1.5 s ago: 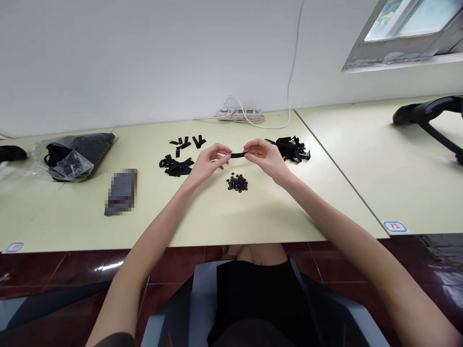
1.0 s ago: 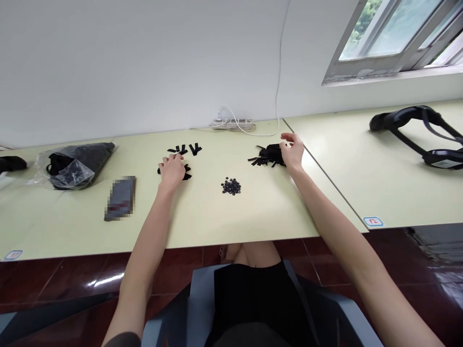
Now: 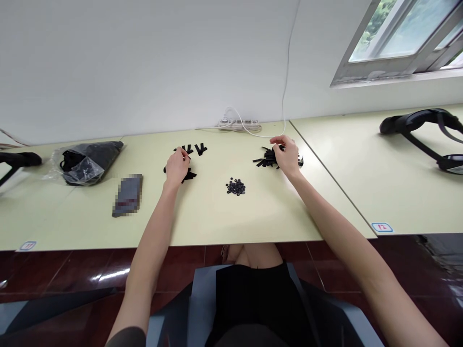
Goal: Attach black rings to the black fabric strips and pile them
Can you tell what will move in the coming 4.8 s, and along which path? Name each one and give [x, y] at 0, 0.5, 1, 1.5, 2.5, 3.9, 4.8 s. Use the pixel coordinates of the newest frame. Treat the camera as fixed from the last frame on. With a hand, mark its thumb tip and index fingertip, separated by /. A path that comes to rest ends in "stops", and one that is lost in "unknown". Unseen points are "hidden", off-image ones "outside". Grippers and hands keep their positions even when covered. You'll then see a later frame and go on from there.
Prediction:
black fabric strip: hidden hidden [183, 155] [182, 155] [202, 157] [234, 174] [238, 169]
left hand: [184, 158]/[187, 157] [181, 161]/[185, 154] [181, 156]/[185, 151] [182, 153]/[186, 151] [205, 152]/[205, 150] [237, 164]/[236, 166] [237, 169]/[237, 165]
right hand: [276, 147]/[270, 144] [275, 148]/[268, 145] [271, 149]/[265, 147] [269, 150]/[262, 150] [252, 159]/[247, 156] [232, 174]/[233, 175] [238, 159]/[240, 161]

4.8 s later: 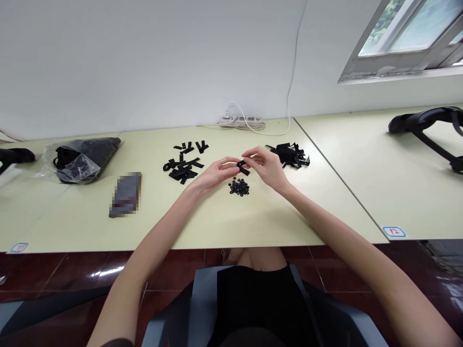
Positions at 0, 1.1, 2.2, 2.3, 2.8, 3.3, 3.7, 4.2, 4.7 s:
black fabric strip: [242, 168] [239, 166] [235, 166] [235, 167] [238, 167] [238, 163] [233, 159] [239, 166] [231, 172]
left hand: [241, 168]/[240, 163] [240, 165]/[240, 168] [244, 165]/[239, 170] [244, 166]/[240, 170] [245, 168]/[240, 172] [241, 164]/[237, 168] [233, 160]/[229, 163] [239, 165]/[236, 170] [233, 173]/[234, 175]
right hand: [243, 158]/[243, 159] [247, 162]/[240, 163] [241, 163]/[248, 168] [242, 165]/[247, 171] [243, 167]/[247, 173] [246, 163]/[249, 172] [237, 180]/[237, 184] [240, 166]/[238, 169] [238, 178]/[237, 182]

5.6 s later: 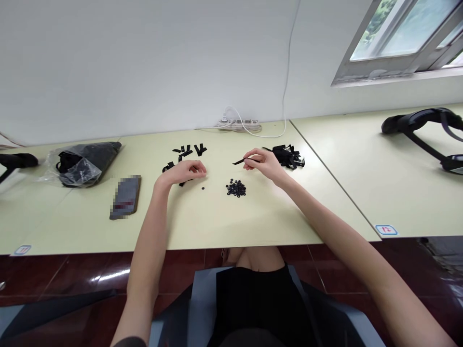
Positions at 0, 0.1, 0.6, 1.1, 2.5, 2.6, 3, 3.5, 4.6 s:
black fabric strip: [241, 161] [242, 159] [248, 146] [279, 140] hidden hidden hidden hidden hidden
small black ring: [203, 188] [203, 188] [226, 185] hidden hidden hidden hidden hidden hidden
black fabric strip: hidden hidden hidden hidden [174, 154] [171, 153] [172, 152] [221, 155] [233, 161]
left hand: [208, 176]/[205, 175] [204, 186]/[203, 182] [225, 186]/[224, 186] [202, 161]/[205, 161] [174, 152]/[177, 150] [172, 152]/[175, 148] [173, 147]/[173, 147] [216, 147]/[212, 150] [237, 163]/[232, 166]
right hand: [242, 160]/[244, 161] [243, 159]/[246, 159] [253, 149]/[254, 148] [276, 139]/[277, 138] [273, 146]/[268, 145] [273, 146]/[267, 145] [271, 147]/[266, 146] [235, 167]/[236, 161] [241, 163]/[239, 164]

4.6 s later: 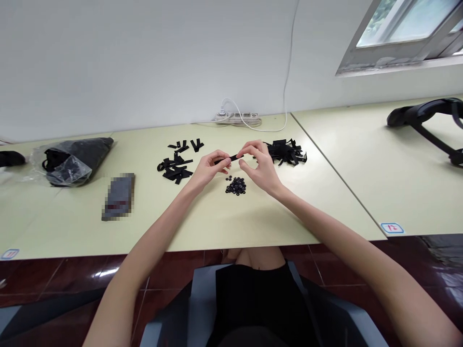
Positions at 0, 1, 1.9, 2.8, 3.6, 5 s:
black fabric strip: [231, 158] [231, 166] [235, 166] [233, 164] [228, 173] [233, 160]
left hand: [235, 160]/[230, 163] [243, 167]/[237, 170] [241, 167]/[236, 172] [235, 164]/[231, 170] [234, 171]/[230, 176] [233, 163]/[232, 160]
right hand: [240, 160]/[238, 161] [237, 167]/[240, 172] [240, 168]/[243, 173] [235, 171]/[235, 168] [236, 175]/[235, 179] [237, 162]/[238, 166]

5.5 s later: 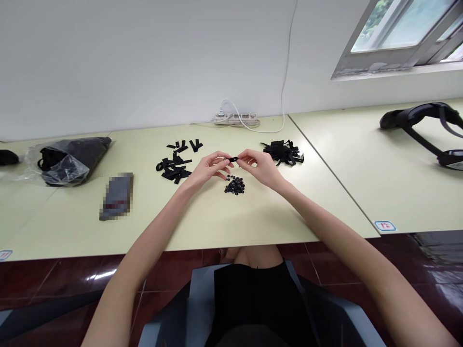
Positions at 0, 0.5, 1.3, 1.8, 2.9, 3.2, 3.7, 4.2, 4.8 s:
black fabric strip: hidden hidden hidden hidden [196, 158] [202, 154] [213, 160] [222, 163] [232, 163]
left hand: [231, 161]/[231, 161] [229, 155]/[228, 159] [235, 180]/[238, 178] [195, 164]/[197, 159] [195, 162]/[200, 159] [208, 157]/[207, 152] [213, 152]/[209, 148] [217, 152]/[214, 149] [221, 155]/[220, 153]
right hand: [236, 161]/[237, 164] [236, 159]/[237, 161] [288, 134]/[292, 127] [222, 190]/[223, 185] [222, 194]/[214, 193] [226, 187]/[224, 191] [226, 189]/[224, 194] [226, 180]/[229, 181] [230, 168]/[231, 167]

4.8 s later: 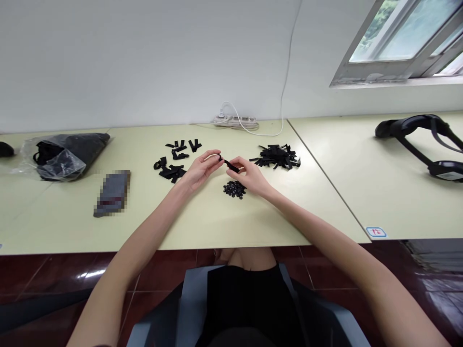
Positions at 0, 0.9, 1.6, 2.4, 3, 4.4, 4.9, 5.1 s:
black fabric strip: [229, 165] [229, 162] [231, 172] [229, 176] [232, 172] [226, 178] stops
left hand: [219, 156]/[219, 154] [231, 168]/[228, 172] [234, 172]/[232, 177] [234, 175]/[231, 181] [235, 172]/[232, 177] [233, 175]/[226, 181] [232, 179]/[230, 180] [232, 177]/[230, 178]
right hand: [228, 169]/[229, 169] [231, 167]/[234, 167] [235, 170]/[234, 174] [236, 174]/[236, 179] [238, 171]/[241, 176] [231, 175]/[230, 179] [232, 181]/[233, 183] [235, 182]/[234, 180]

